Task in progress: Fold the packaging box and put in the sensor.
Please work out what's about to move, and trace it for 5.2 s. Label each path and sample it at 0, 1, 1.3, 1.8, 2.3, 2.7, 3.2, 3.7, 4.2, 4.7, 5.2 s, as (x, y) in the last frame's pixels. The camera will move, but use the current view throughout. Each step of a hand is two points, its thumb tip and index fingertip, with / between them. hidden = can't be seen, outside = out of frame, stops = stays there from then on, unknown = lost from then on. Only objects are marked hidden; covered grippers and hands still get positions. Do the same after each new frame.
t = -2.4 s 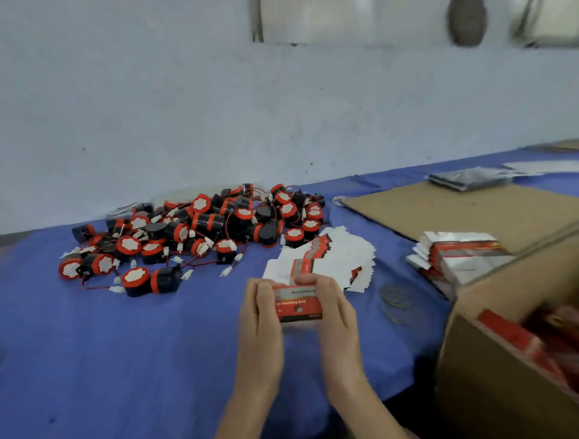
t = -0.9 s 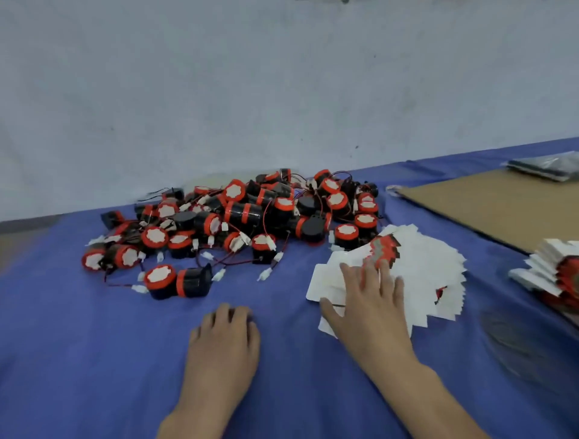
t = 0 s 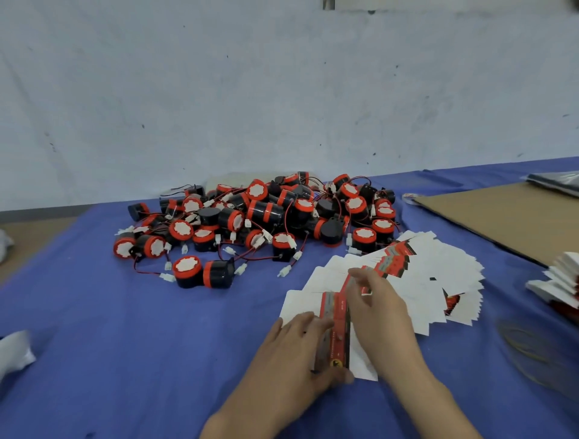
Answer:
red packaging box: (333, 333) (301, 311) (296, 314) (287, 312) (281, 311) (283, 314) (278, 327) (297, 318) (296, 323) (301, 322) (303, 297)
left hand: (352, 370)/(338, 309) (307, 291)/(315, 272) (300, 288)/(301, 262) (286, 276)/(278, 244) (264, 273)/(266, 248) (267, 275)/(288, 263) (273, 309)/(282, 291) (274, 276)/(301, 265) (301, 302)/(299, 273) (286, 288)/(316, 295) (268, 284)/(284, 281)
right hand: (354, 281)/(346, 267) (305, 268)/(323, 234) (303, 276)/(315, 232) (313, 279)/(305, 237) (293, 283)/(296, 243) (296, 280)/(276, 278) (284, 304)/(275, 265) (310, 301)/(289, 284) (292, 303)/(285, 268) (300, 299)/(295, 258) (303, 299)/(315, 242)

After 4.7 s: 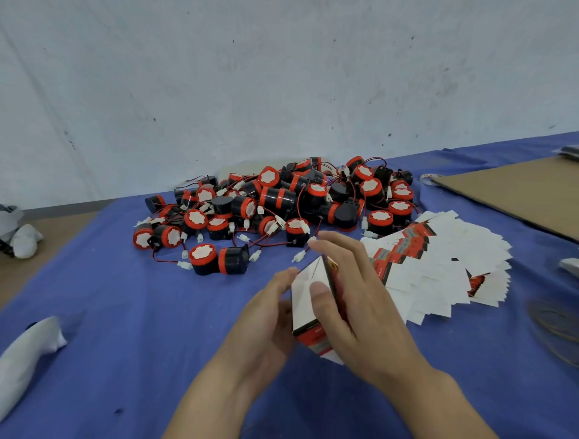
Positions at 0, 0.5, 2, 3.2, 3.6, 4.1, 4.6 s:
red packaging box: (316, 303) (320, 279) (317, 280) (313, 295) stops
red and black wired sensor: (233, 261) (233, 261) (233, 261) (233, 261) (233, 261) (199, 235) (307, 234)
red and black wired sensor: (204, 259) (204, 259) (204, 259) (204, 259) (204, 259) (211, 260) (182, 259)
left hand: (300, 270)/(331, 277) (282, 266)/(299, 265) (273, 263)/(307, 262) (263, 266)/(274, 263) (247, 275)/(245, 254) (192, 242)/(198, 227) (318, 260)/(307, 214)
right hand: (314, 279)/(308, 239) (317, 279)/(328, 221) (322, 283)/(319, 230) (329, 272)/(323, 251) (333, 264)/(332, 234) (356, 256)/(356, 221) (331, 236)/(324, 202)

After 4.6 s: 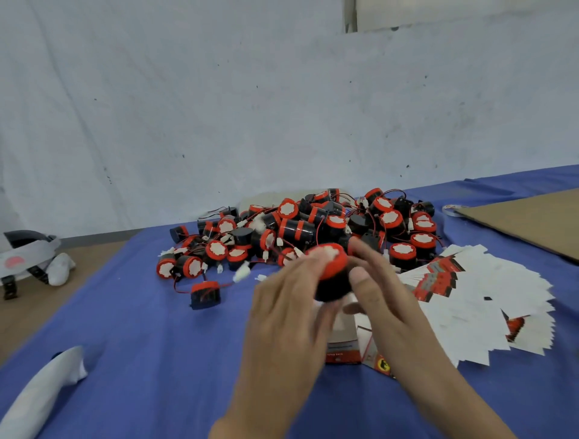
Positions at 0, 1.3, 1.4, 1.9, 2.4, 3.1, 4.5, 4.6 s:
red packaging box: (340, 339) (340, 339) (340, 339) (340, 339) (340, 339) (319, 317) (332, 335) (332, 336)
red and black wired sensor: (328, 271) (358, 280) (359, 280) (364, 266) (329, 269) (314, 314) (328, 337) (328, 337)
red and black wired sensor: (205, 295) (214, 311) stops
left hand: (340, 297)/(328, 250) (327, 297)/(335, 276) (331, 293)/(329, 272) (356, 306)/(359, 278) (317, 280)/(307, 269) (308, 302)/(308, 312) (302, 342)/(320, 308) (308, 327)/(302, 315)
right hand: (353, 274)/(345, 238) (333, 297)/(358, 245) (339, 293)/(361, 243) (383, 268)/(358, 256) (398, 261)/(367, 255) (309, 350)/(335, 280) (354, 319)/(344, 313) (354, 320)/(344, 318)

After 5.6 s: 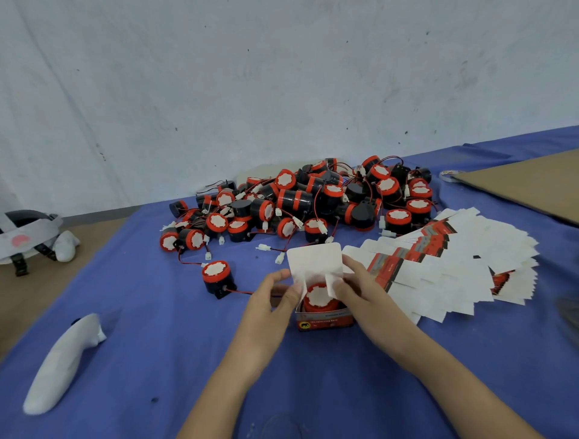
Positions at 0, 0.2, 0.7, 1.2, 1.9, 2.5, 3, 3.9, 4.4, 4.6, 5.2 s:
red packaging box: (322, 300) (321, 303) (322, 306) (322, 306) (324, 308) (319, 307) (319, 307) (319, 307) (314, 276) (321, 275) (397, 311)
left hand: (297, 283)/(296, 268) (304, 292)/(307, 277) (285, 295)/(315, 297) (321, 309)/(319, 294) (318, 305)/(325, 287) (298, 307)/(305, 295) (294, 311)/(300, 305) (310, 325)/(305, 312) (294, 252)/(308, 257) (299, 252)/(315, 263) (374, 299)/(396, 283)
right hand: (333, 276)/(331, 252) (332, 285)/(324, 269) (352, 289)/(325, 285) (325, 307)/(312, 291) (334, 308)/(311, 286) (332, 316)/(314, 288) (329, 319)/(311, 300) (334, 319)/(314, 301) (321, 256)/(313, 260) (339, 250)/(322, 261) (432, 272)/(398, 283)

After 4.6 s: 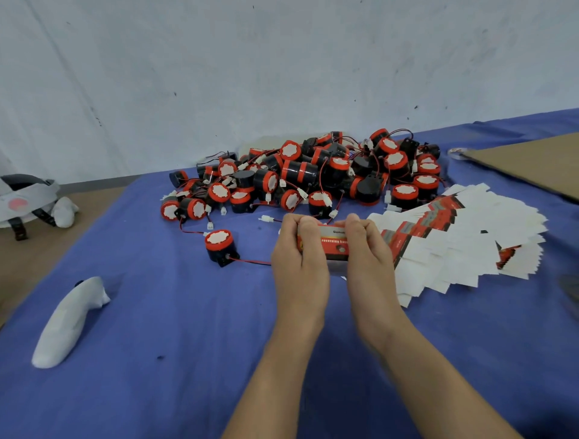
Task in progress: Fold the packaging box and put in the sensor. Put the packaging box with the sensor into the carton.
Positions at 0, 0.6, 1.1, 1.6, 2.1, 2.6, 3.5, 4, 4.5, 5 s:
red packaging box: (329, 243) (407, 279) hidden hidden hidden hidden hidden hidden hidden hidden
red packaging box: hidden hidden hidden hidden (388, 257) (392, 256) (329, 237) (383, 231) (373, 242) (352, 242)
left hand: (308, 219)/(323, 230) (383, 266)/(408, 250) unknown
right hand: (348, 218)/(331, 229) (443, 242)/(408, 252) unknown

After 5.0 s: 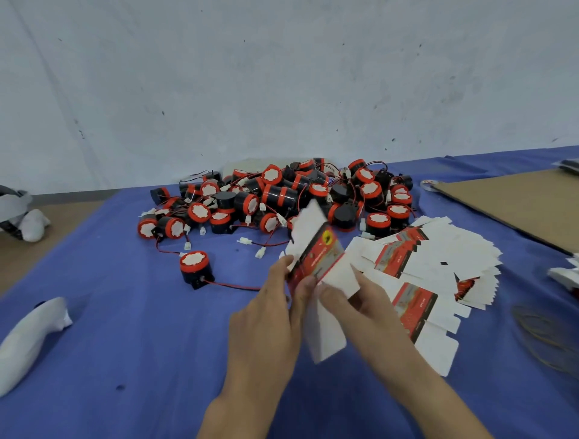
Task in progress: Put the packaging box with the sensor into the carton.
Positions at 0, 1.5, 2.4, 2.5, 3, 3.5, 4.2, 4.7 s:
red packaging box: (318, 272) (307, 265) (304, 258) (316, 269) (321, 274) (322, 282) (288, 309) (321, 283)
left hand: (311, 287)/(297, 250) (293, 261)/(289, 237) (326, 290)/(271, 222) (326, 294)/(279, 230) (322, 295)/(296, 242) (317, 285)/(297, 244) (277, 303)/(286, 289) (269, 249)/(304, 245)
right hand: (319, 280)/(304, 264) (333, 283)/(307, 260) (361, 247)/(344, 233) (359, 245)/(342, 227) (329, 266)/(329, 226) (329, 270)/(317, 260) (277, 318)/(283, 261) (323, 289)/(316, 263)

